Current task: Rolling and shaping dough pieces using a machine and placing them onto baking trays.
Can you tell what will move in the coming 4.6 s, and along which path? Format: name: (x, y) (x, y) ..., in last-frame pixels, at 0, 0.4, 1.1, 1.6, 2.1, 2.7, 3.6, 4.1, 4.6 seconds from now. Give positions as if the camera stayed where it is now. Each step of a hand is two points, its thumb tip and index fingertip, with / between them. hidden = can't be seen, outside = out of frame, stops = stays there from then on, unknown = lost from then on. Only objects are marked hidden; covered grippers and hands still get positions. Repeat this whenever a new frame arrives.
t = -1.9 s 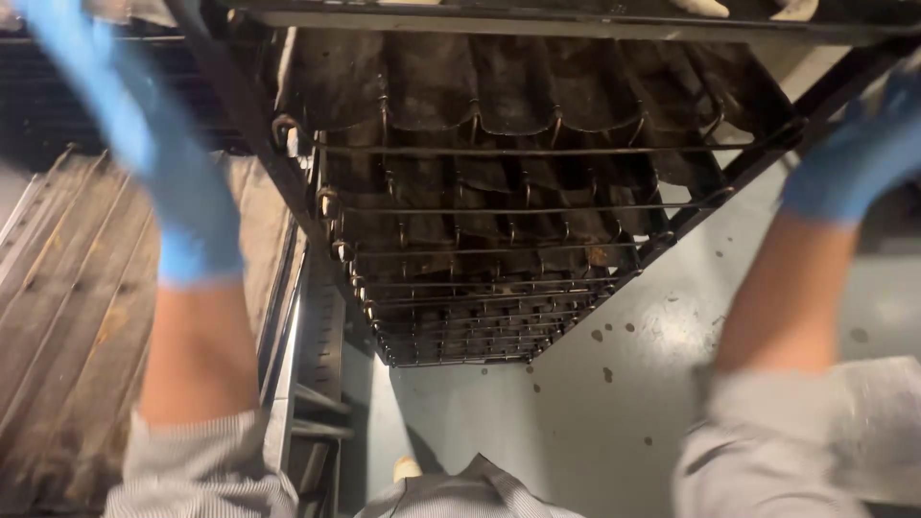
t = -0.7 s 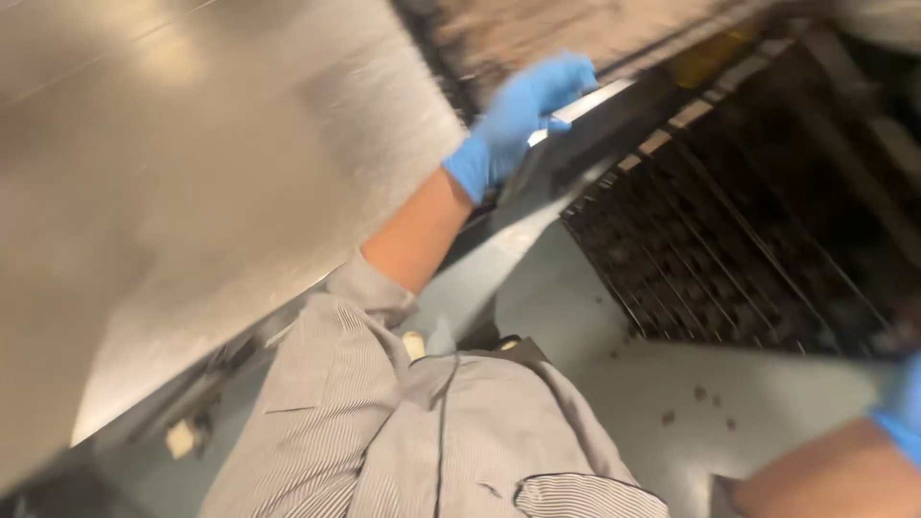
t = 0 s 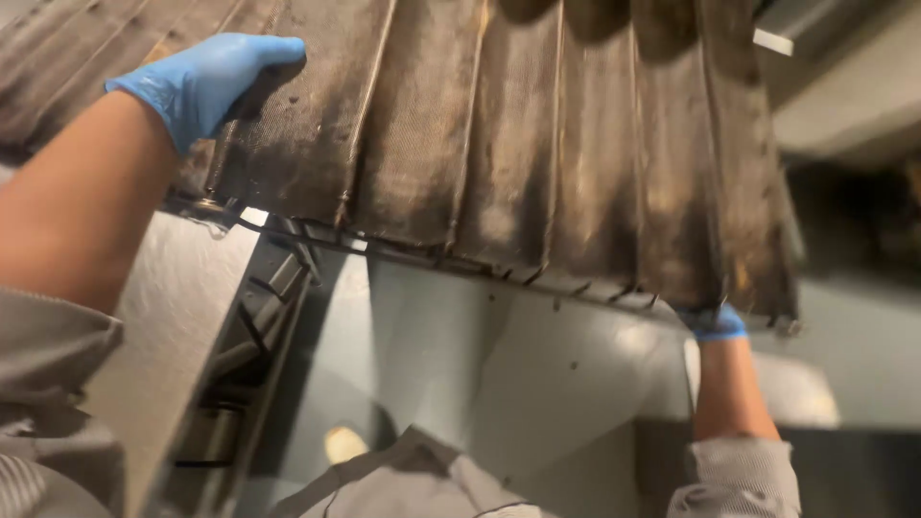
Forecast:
dark grooved baguette tray: (497, 122) (553, 180) (386, 353) (233, 445) outside (12, 473) stops
left hand: (303, 60)/(297, 88) (348, 166)/(358, 185) (144, 450)/(154, 444) outside outside outside outside outside outside
right hand: (641, 291)/(612, 292) (751, 217)/(716, 212) (557, 394)/(551, 359) (350, 492)/(345, 460) (145, 492)/(138, 491) outside outside outside outside

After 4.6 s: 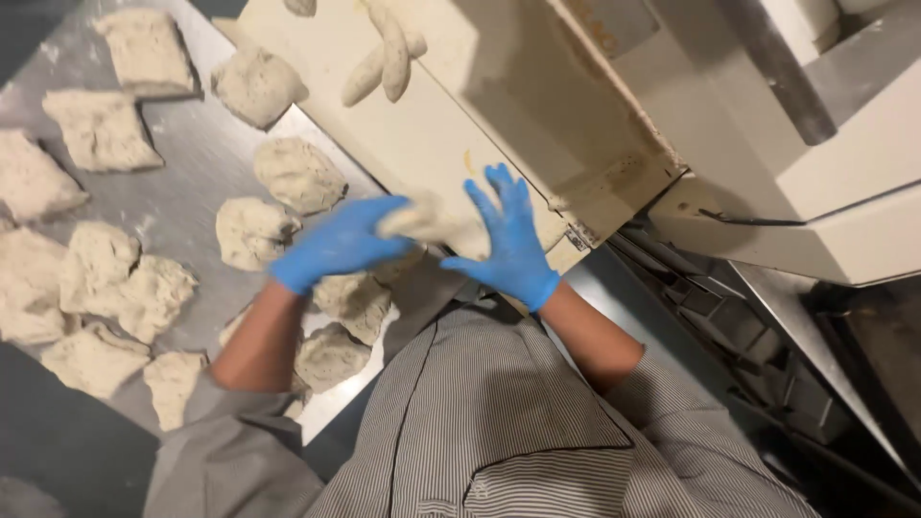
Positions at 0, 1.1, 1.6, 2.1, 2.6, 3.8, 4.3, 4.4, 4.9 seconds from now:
long dough strip bundle: (424, 222) (611, 142) (610, 138) (661, 248) (756, 21) outside hidden hidden hidden
dough roll of small scraps: (386, 58) (386, 58) (386, 58) (386, 58) (386, 58) (386, 58) (386, 58) (386, 58) outside
left hand: (399, 237)/(398, 196) (574, 169)/(584, 129) (590, 155)/(593, 103) (590, 223)/(589, 189) outside (511, 173)/(501, 135) (530, 248)/(514, 227) (545, 263)/(526, 241) (404, 35)/outside
right hand: (452, 248)/(466, 190) (624, 154)/(615, 125) (605, 154)/(622, 112) (691, 283)/(680, 238) (891, 88)/(877, 38) outside unknown

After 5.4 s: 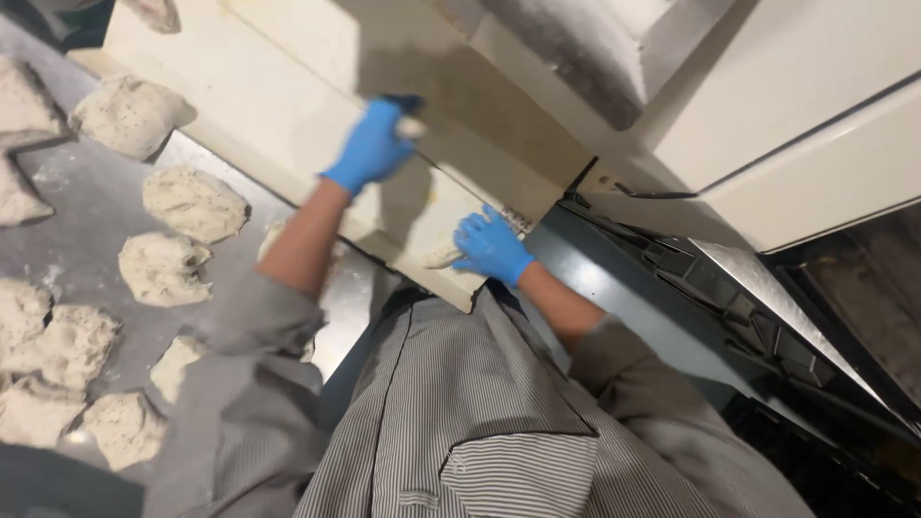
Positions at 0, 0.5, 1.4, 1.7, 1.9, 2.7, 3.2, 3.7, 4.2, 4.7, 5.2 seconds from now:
dough roll of small scraps: (407, 127) (467, 240) (482, 244) (488, 329) (496, 339) (528, 364) outside outside hidden hidden hidden
lumpy dough piece: (299, 23) (299, 23) (299, 23) (299, 23) (299, 23) (299, 23) (299, 23) (299, 23) outside (473, 104) (550, 279)
left hand: (414, 138)/(416, 99) (481, 273)/(459, 222) (456, 258)/(444, 234) (473, 326)/(469, 292) (489, 344)/(484, 323) (505, 369)/(502, 343) outside outside outside (415, 119)/(455, 58) (528, 313)/(529, 241)
right hand: (459, 254)/(459, 234) (469, 247)/(459, 210) (491, 260)/(487, 239) (497, 339)/(487, 316) (528, 349)/(501, 330) (590, 407)/(564, 358) outside outside outside (776, 173)/(823, 119) (554, 284)/(543, 259)

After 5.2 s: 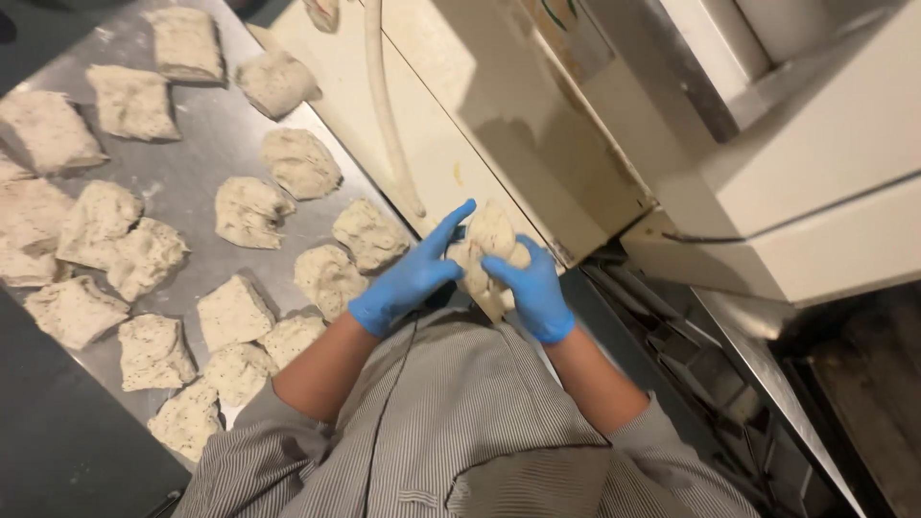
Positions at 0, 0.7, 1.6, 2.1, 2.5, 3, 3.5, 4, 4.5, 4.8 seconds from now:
long dough strip bundle: (383, 108) (383, 108) (322, 57) (408, 128) (515, 314) (799, 515) outside outside outside outside
lumpy dough piece: (489, 252) (519, 271) outside hidden hidden hidden hidden hidden hidden hidden
left hand: (456, 272)/(476, 207) (533, 260)/(528, 241) (391, 147)/(342, 132) (422, 223)/(420, 188) (473, 301)/(490, 278) (594, 412)/(594, 394) outside outside (698, 489)/(686, 461) (523, 287)/(523, 291)
right hand: (492, 259)/(491, 238) (501, 288)/(523, 232) outside (446, 212)/(453, 199) (481, 328)/(472, 313) outside outside outside outside outside

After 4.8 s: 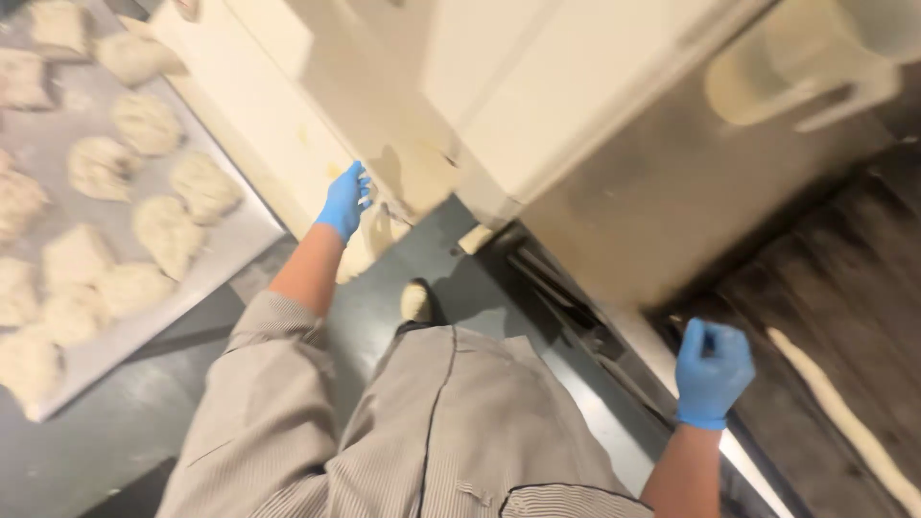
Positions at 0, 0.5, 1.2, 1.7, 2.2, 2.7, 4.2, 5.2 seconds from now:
long dough strip bundle: (842, 417) (842, 417) (842, 417) (842, 417) (842, 417) (767, 470) (750, 513) (750, 513)
dough roll of small scraps: hidden (264, 70) (427, 275) outside outside outside stops
lumpy dough piece: hidden hidden hidden hidden hidden hidden (252, 396) (779, 455)
left hand: (368, 172)/(373, 180) (316, 93)/(302, 88) (375, 300)/(394, 286) (650, 422)/(644, 398) (657, 405)/(682, 397) (574, 379)/(586, 349) (293, 396)/(322, 364) (657, 335)/(659, 323)
right hand: (695, 321)/(697, 336) (477, 202)/(471, 195) (436, 318)/(425, 294) (728, 511)/(724, 494) outside outside (388, 369)/(372, 343) (787, 516)/(807, 502)

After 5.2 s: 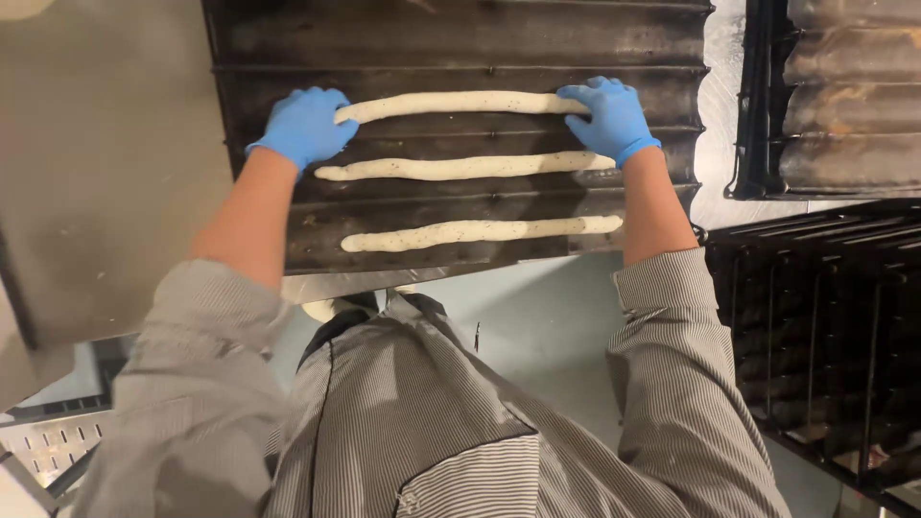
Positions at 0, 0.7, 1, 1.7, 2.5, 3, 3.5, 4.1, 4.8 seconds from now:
lumpy dough piece: (463, 102) (447, 144) (447, 144) (447, 144) (447, 144) (447, 144) (447, 144) hidden hidden
left hand: (349, 129)/(344, 117) (296, 251)/(281, 211) (254, 404)/(233, 379) outside outside outside outside outside outside
right hand: (570, 114)/(567, 89) (510, 171)/(507, 156) (305, 260)/(289, 247) (80, 455)/(81, 464) outside outside outside outside outside

